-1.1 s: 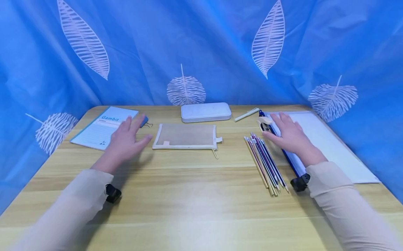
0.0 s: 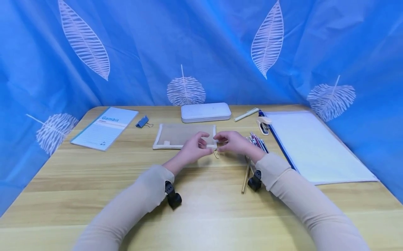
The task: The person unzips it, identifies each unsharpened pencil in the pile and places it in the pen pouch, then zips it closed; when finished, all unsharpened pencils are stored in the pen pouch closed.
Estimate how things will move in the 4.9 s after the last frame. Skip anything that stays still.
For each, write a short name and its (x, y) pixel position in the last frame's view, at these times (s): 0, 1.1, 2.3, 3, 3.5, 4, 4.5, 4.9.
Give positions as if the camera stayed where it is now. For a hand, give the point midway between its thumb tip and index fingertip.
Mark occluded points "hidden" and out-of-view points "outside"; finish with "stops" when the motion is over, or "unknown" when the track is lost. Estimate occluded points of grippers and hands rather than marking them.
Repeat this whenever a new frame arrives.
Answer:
left hand: (211, 143) (212, 151) (177, 148) (147, 157) (165, 144) (180, 146) (177, 147) (177, 142)

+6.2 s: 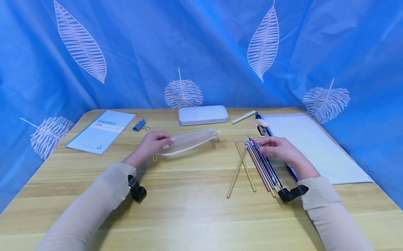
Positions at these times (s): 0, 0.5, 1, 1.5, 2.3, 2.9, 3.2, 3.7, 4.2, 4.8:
beige mesh zipper pen pouch: (187, 141) (188, 141) (188, 141) (188, 142) (189, 142) (190, 140) (191, 141) (192, 142) (199, 144) (202, 143)
black striped unsharpened pencil: hidden (261, 165) (261, 165) (261, 165) (256, 161) (251, 150) (232, 158) (218, 165) (209, 151) (201, 153)
left hand: (171, 140) (173, 141) (173, 141) (173, 142) (174, 142) (176, 140) (177, 140) (179, 142) (190, 148) (198, 153)
right hand: (261, 147) (261, 155) (264, 155) (259, 159) (257, 159) (251, 145) (231, 153) (216, 160) (211, 147) (205, 145)

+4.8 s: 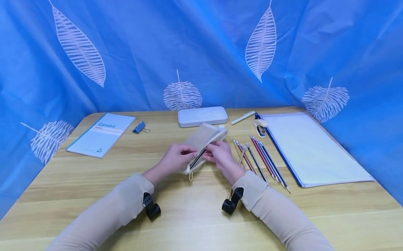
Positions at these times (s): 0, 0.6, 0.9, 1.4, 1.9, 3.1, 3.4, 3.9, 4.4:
gold unsharpened pencil: (256, 168) (256, 168) (256, 168) (256, 168) (259, 170) (228, 144) (215, 147) (207, 150) (205, 150)
left hand: (198, 155) (191, 148) (187, 145) (185, 143) (186, 143) (193, 150) (196, 151) (198, 150) (198, 149)
right hand: (204, 146) (232, 149) (248, 156) (251, 162) (256, 160) (232, 140) (220, 142) (211, 146) (209, 147)

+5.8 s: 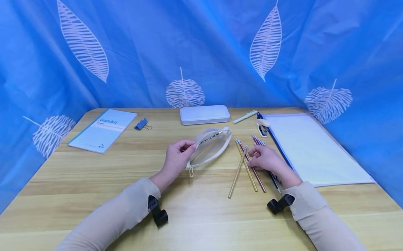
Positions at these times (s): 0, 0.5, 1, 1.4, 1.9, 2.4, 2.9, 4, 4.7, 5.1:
red unsharpened pencil: (252, 167) (252, 164) (251, 156) (245, 149) (227, 144) (216, 147) (215, 149) (207, 149) stops
left hand: (196, 146) (196, 146) (196, 146) (197, 147) (201, 150) (202, 149) (205, 149) (200, 149) stops
right hand: (249, 160) (251, 158) (251, 151) (246, 144) (229, 141) (218, 146) (214, 148) (235, 152) (242, 161) (247, 155)

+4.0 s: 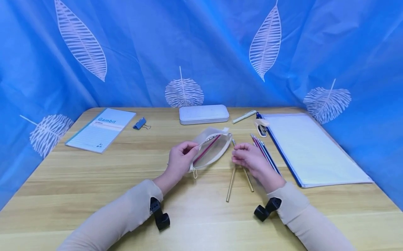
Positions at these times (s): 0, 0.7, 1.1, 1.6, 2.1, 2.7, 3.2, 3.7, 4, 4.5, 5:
beige mesh zipper pen pouch: (209, 147) (208, 148) (209, 147) (209, 147) (210, 147) (212, 148) (213, 147) (211, 147) (213, 147) (206, 145) (196, 141)
red unsharpened pencil: (207, 149) (206, 150) (206, 150) (207, 149) (207, 149) (209, 150) hidden hidden hidden (201, 146) (189, 143)
gold unsharpened pencil: (244, 167) (243, 166) (247, 161) (254, 152) (260, 144) (239, 141) (219, 147) (214, 149) (212, 149) hidden hidden
gold unsharpened pencil: (234, 174) (234, 174) (238, 167) (243, 160) (237, 161) (237, 161) (237, 161) (237, 161) (237, 161) (237, 161) (215, 152)
left hand: (199, 148) (198, 149) (198, 149) (199, 148) (200, 148) (201, 149) (203, 149) (205, 149) (206, 150) (192, 141) (179, 136)
right hand: (234, 152) (242, 161) (246, 154) (254, 146) (260, 136) (242, 138) (219, 145) (213, 150) (210, 150) (222, 144) (220, 144)

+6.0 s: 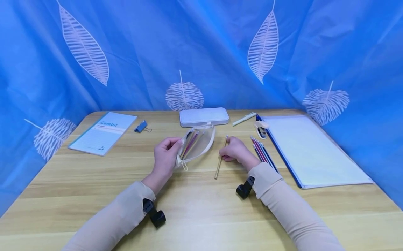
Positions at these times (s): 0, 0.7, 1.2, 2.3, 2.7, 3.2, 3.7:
beige mesh zipper pen pouch: (196, 144) (198, 144) (205, 147) (210, 148) (216, 149) (214, 142) (216, 140)
red unsharpened pencil: (190, 146) (191, 145) (198, 147) hidden hidden hidden hidden
gold unsharpened pencil: (221, 158) (226, 157) (229, 142) (212, 150) (213, 149) hidden hidden
left hand: (181, 141) (183, 141) (193, 146) (206, 150) (207, 148) (199, 138) (203, 137)
right hand: (224, 148) (226, 148) (233, 139) (212, 151) (213, 151) (213, 155) (199, 164)

